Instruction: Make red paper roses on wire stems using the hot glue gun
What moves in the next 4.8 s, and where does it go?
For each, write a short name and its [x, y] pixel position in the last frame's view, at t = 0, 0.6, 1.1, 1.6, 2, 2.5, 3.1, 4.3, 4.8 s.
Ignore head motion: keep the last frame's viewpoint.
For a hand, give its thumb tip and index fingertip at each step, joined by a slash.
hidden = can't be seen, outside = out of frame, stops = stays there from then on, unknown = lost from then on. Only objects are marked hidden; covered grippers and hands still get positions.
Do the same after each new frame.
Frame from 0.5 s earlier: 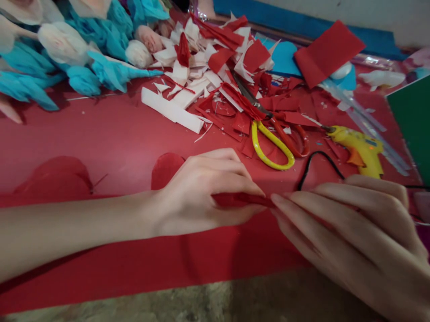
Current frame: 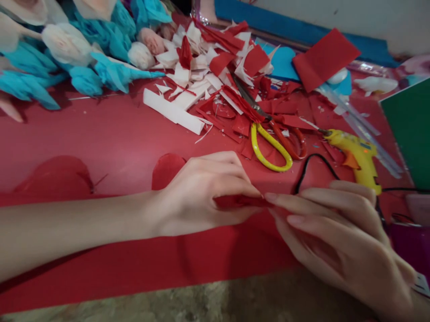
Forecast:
rolled red paper rosebud: [241, 202] [242, 202] [240, 203] [239, 204] [241, 204] [241, 205] [243, 200] [251, 206] [247, 205]
left hand: [257, 203]/[262, 200] [259, 206]/[259, 200] [258, 204]/[259, 204] [258, 208]/[262, 206] [257, 207]/[258, 205] [257, 208]/[258, 208] [268, 210]/[272, 203] [269, 213]/[275, 210] [269, 215]/[273, 210]

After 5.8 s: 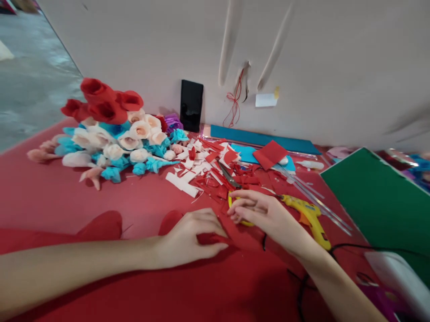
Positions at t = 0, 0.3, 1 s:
rolled red paper rosebud: [215, 240] [213, 217] [237, 206]
left hand: [226, 243]/[229, 241] [223, 220]/[227, 217] [215, 202]/[218, 203]
right hand: [237, 211]/[231, 200] [230, 228]/[222, 199] [234, 226]/[233, 221]

